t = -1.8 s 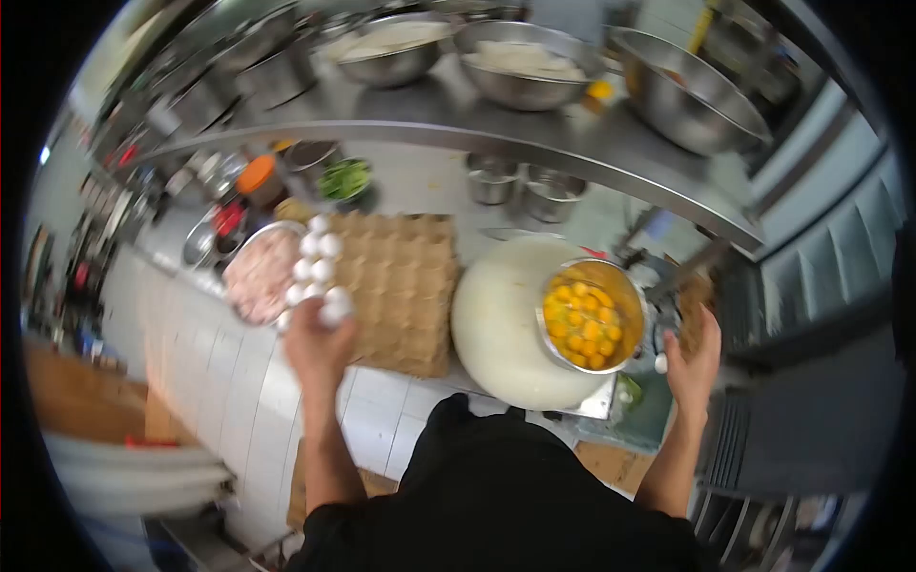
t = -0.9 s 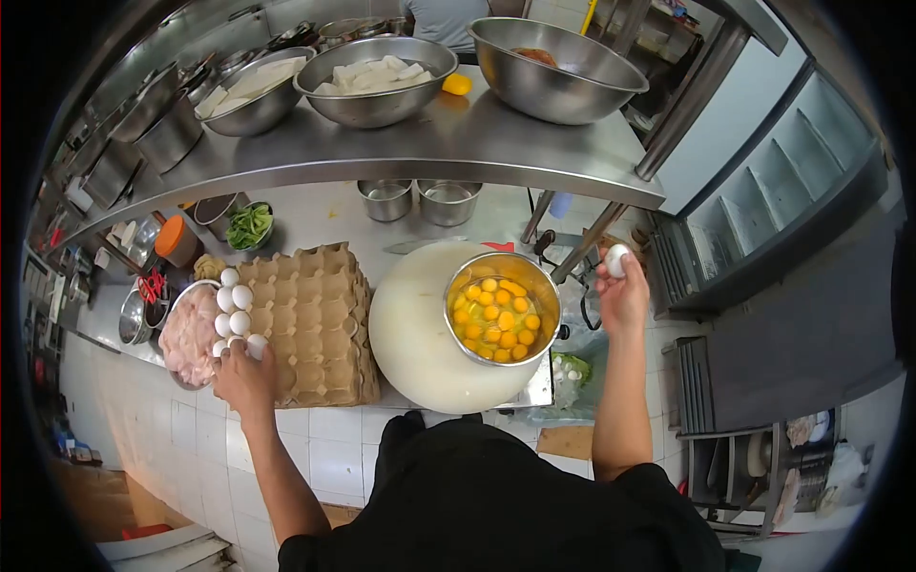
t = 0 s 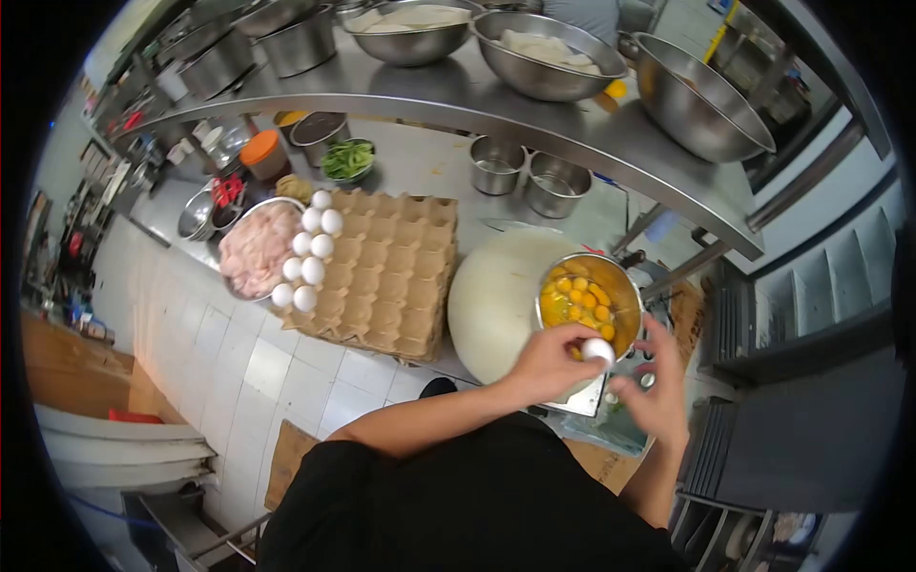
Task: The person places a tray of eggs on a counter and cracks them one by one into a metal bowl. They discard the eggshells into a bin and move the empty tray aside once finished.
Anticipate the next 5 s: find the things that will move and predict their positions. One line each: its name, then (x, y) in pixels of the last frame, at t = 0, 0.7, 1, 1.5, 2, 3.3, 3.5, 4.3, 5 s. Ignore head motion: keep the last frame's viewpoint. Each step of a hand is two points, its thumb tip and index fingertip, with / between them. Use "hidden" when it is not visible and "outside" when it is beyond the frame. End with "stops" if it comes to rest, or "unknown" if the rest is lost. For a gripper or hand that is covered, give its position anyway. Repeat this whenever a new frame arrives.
white egg: (597, 352) (688, 300) (601, 288) hidden hidden hidden hidden hidden hidden
white egg: (312, 270) (313, 268) (383, 253) (588, 347) (701, 278) hidden hidden hidden hidden
white egg: (322, 246) (322, 246) (322, 246) (322, 246) (322, 245) (720, 289) (700, 280) (612, 283) hidden
white egg: (332, 222) (332, 222) (332, 222) (332, 222) (332, 222) (332, 222) (336, 218) (530, 262) (609, 336)
left hand: (601, 361)/(596, 340) (321, 269)/(302, 252) (392, 255)/(373, 244) (595, 350)/(582, 318) (331, 244)/(304, 232) (486, 242)/(463, 206) (350, 218)/(328, 201) (535, 267)/(520, 249) (606, 330)/(600, 311)
right hand: (619, 367)/(645, 323) (709, 289)/(698, 278) (595, 288)/(605, 279) (635, 364)/(667, 323) (711, 267)/(708, 257) (723, 277)/(729, 267) (711, 272)/(709, 261) (599, 282)/(609, 272) (612, 362)/(635, 309)

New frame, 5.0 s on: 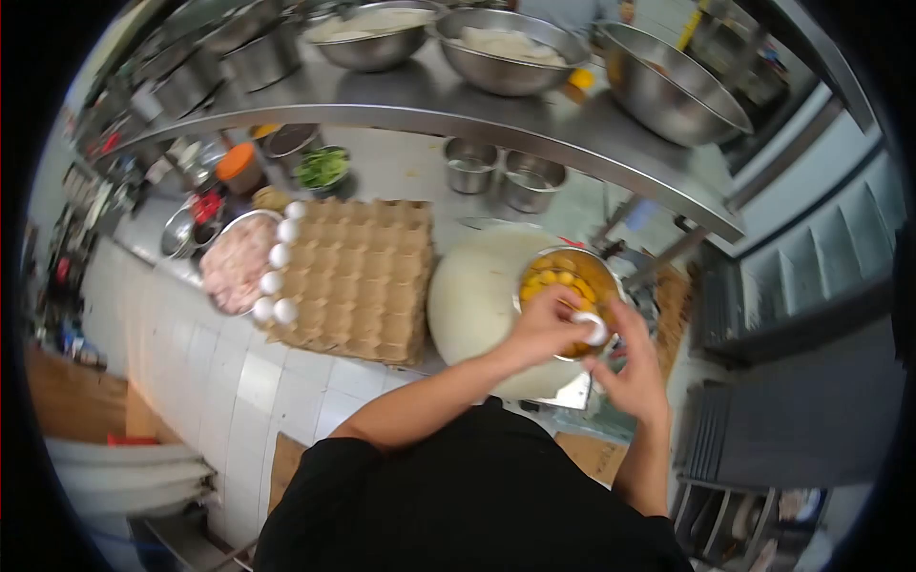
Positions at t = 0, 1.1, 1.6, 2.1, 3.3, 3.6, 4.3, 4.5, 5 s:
white egg: (590, 329) (593, 276) hidden hidden hidden hidden hidden hidden hidden
white egg: (279, 256) (286, 227) (316, 242) (708, 272) hidden hidden hidden hidden hidden
white egg: (270, 282) hidden hidden hidden (568, 339) (687, 289) (584, 280) (618, 279) hidden
white egg: (285, 310) (285, 310) (285, 310) (285, 310) (285, 310) (285, 310) (285, 292) (387, 284) (577, 347)
left hand: (586, 323)/(580, 304) (295, 223)/(275, 219) (316, 231)/(309, 229) (302, 253)/(274, 227) (569, 346)/(565, 320) (498, 316)/(477, 264) (296, 295)/(276, 285) (395, 293)/(379, 273) (586, 361)/(574, 327)
right hand: (594, 356)/(613, 300) (579, 277)/(594, 257) (597, 312)/(621, 270) (712, 263)/(714, 253) (618, 355)/(639, 317) (686, 278)/(691, 266) (576, 279)/(587, 266) (601, 274)/(626, 250) (574, 367)/(581, 322)

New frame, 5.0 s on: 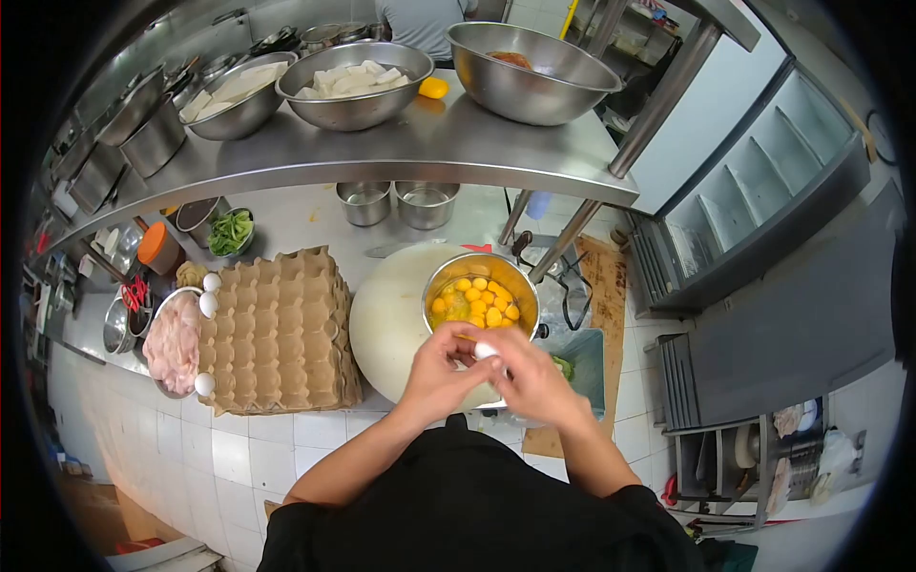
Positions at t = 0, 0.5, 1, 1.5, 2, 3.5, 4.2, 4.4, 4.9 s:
brown cardboard egg tray: (272, 332) (272, 332) (272, 332) (272, 332) (272, 332) (282, 333) (390, 382) (411, 380) (410, 388)
white egg: (487, 350) (587, 260) (475, 289) (469, 284) (500, 255) hidden hidden hidden hidden
white egg: (203, 383) (205, 382) (190, 363) (359, 317) (414, 315) (529, 277) (576, 295) hidden hidden
white egg: (208, 303) (208, 303) (208, 303) (208, 303) (208, 303) (213, 266) (438, 290) (478, 293) (470, 298)
white egg: (212, 282) (212, 282) (212, 282) (212, 282) (212, 282) (225, 242) (469, 295) (505, 304) hidden
left hand: (497, 363)/(479, 332) (216, 386)/(192, 371) (196, 365)/(178, 356) (361, 325)/(347, 300) (416, 320)/(404, 298) (206, 299)/(199, 317) (394, 300)/(382, 281) (433, 298)/(422, 278) (423, 305)/(409, 285)
right hand: (490, 370)/(480, 327) (595, 252)/(590, 241) (457, 292)/(478, 282) (453, 290)/(479, 284) (477, 263)/(496, 223) (512, 277)/(516, 263) (586, 288)/(602, 264) (495, 305)/(495, 267) (475, 307)/(468, 277)

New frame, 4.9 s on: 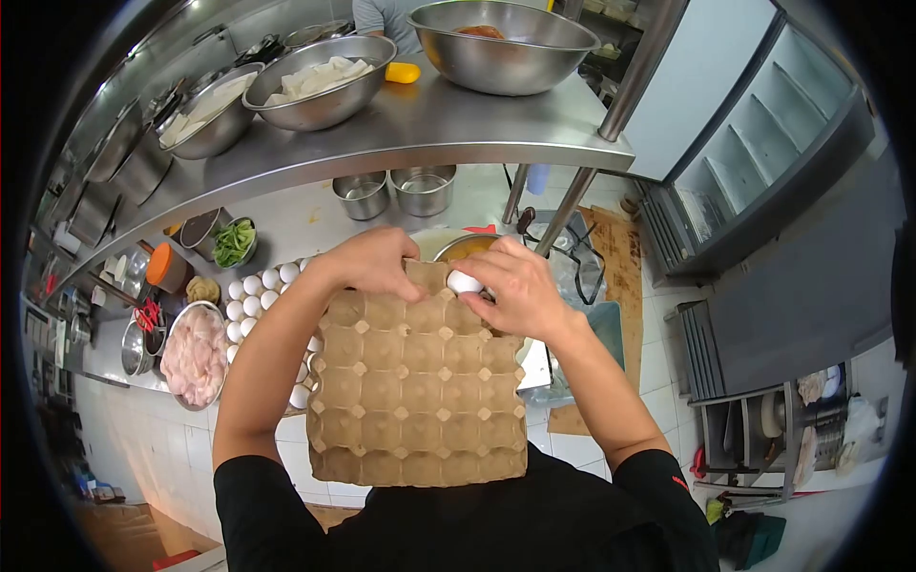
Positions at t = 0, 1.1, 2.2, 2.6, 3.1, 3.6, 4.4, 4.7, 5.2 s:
brown cardboard egg tray: (417, 379) (421, 385) (402, 393) (391, 392) (382, 379) (412, 377) (417, 229) (393, 211) (362, 254)
white egg: (464, 282) (481, 253) (516, 252) (581, 240) hidden hidden hidden hidden hidden
white egg: hidden (495, 289) (458, 289) (449, 289) (483, 289) (512, 280) (618, 290) (605, 324) hidden
left hand: (416, 294)/(402, 275) (415, 301)/(404, 281) (384, 313)/(370, 290) (375, 309)/(360, 294) (403, 279)/(388, 263) (425, 277)/(403, 269) (445, 261)/(417, 295) (427, 263)/(444, 332) (409, 288)/(454, 349)
right hand: (470, 291)/(458, 261) (483, 266)/(481, 247) (502, 252)/(503, 250) (570, 242)/(582, 220) (487, 299)/(480, 275) (509, 292)/(507, 269) (612, 288)/(612, 282) (603, 321)/(605, 315) (597, 320)/(604, 309)

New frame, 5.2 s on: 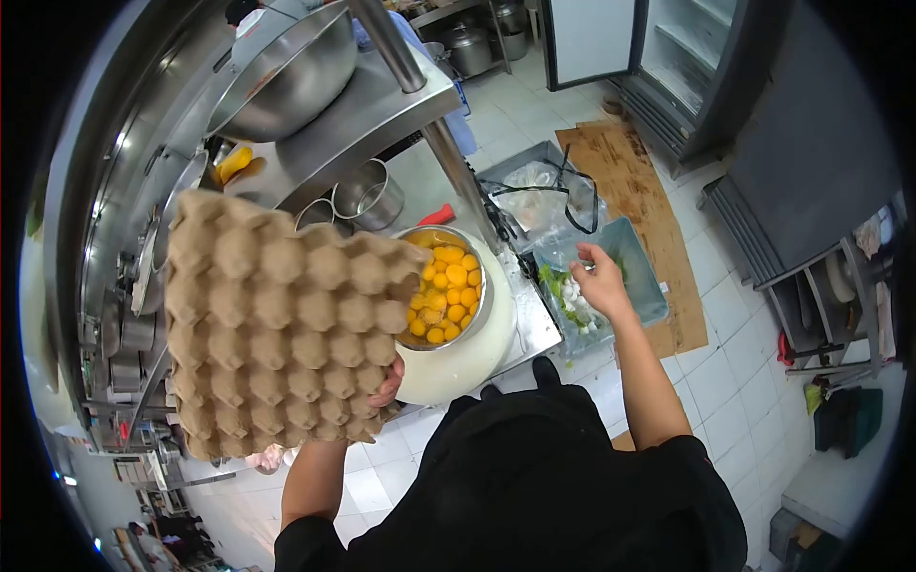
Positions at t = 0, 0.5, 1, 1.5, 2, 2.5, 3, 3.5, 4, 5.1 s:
brown cardboard egg tray: (283, 322) (234, 378) (249, 504) (293, 487) (626, 236) (551, 227) (507, 241) stops
white egg: hidden hidden (339, 427) (339, 427) (339, 427) (339, 427) (339, 427) (333, 426) (525, 165) (391, 262)
white egg: hidden hidden (327, 406) (327, 406) (327, 406) (327, 406) (327, 406) (327, 406) (328, 405) (403, 341)
left hand: (332, 330)/(395, 366) (292, 346)/(367, 359) (230, 505)/(238, 489) (289, 532)/(289, 511) (408, 430)/(362, 389) (418, 432)/(397, 413) (322, 433)/(302, 425) (331, 434)/(309, 422) (316, 420)/(302, 394) (385, 360)/(365, 342)
right hand: (572, 262)/(581, 244) (566, 268)/(569, 252) (550, 278)/(550, 253) (420, 412)/(386, 379) (658, 286)/(649, 254) (553, 250)/(545, 259) (585, 259)/(590, 243) (345, 427)/(314, 415) (497, 162)/(505, 146) (362, 284)/(359, 245)

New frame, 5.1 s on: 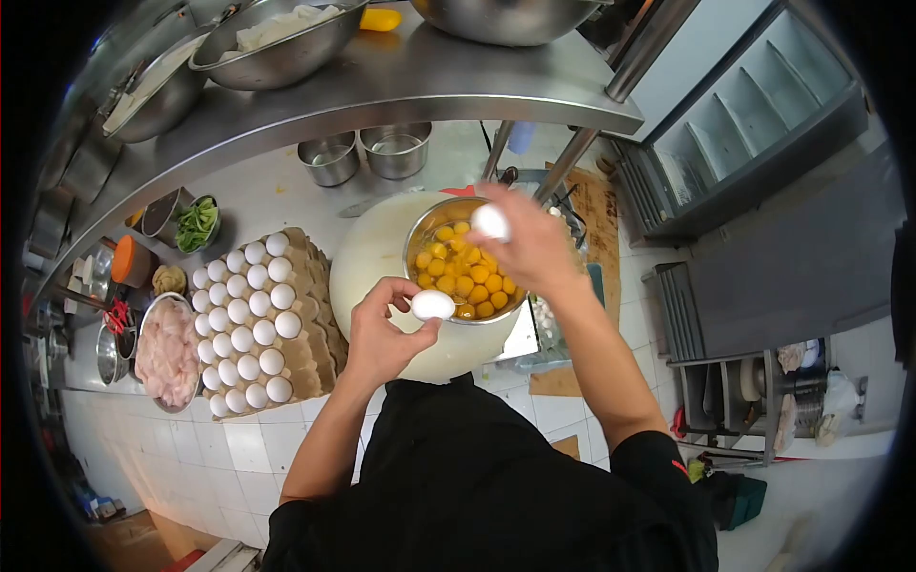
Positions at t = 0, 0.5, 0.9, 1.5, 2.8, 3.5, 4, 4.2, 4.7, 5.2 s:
white egg: (432, 305) (507, 329) (575, 179) (476, 235) hidden hidden hidden hidden hidden hidden
white egg: (288, 325) (288, 325) (292, 322) (312, 307) (589, 196) (622, 251) hidden hidden hidden hidden
white egg: (282, 296) (282, 296) (282, 296) hidden (286, 295) (425, 290) (560, 218) (582, 180) (493, 233) (622, 242)
white egg: (279, 269) (279, 269) (279, 269) (279, 269) (279, 269) (279, 269) (279, 269) (278, 266) (276, 257) (425, 266)
left hand: (434, 320)/(415, 293) (503, 345)/(484, 293) (295, 331)/(282, 298) (310, 326)/(295, 304) (282, 306)/(283, 282) (427, 302)/(413, 268) (460, 287)/(426, 237) (296, 272)/(289, 238) (274, 269)/(264, 249) (422, 279)/(412, 255)
right hand: (469, 230)/(484, 189) (514, 339)/(514, 285) (580, 164)/(575, 154) (461, 241)/(471, 226) (600, 183)/(592, 170) (596, 243)/(621, 226) (550, 219)/(548, 194) (588, 167)/(585, 159) (474, 233)/(474, 220) (589, 232)/(615, 209)

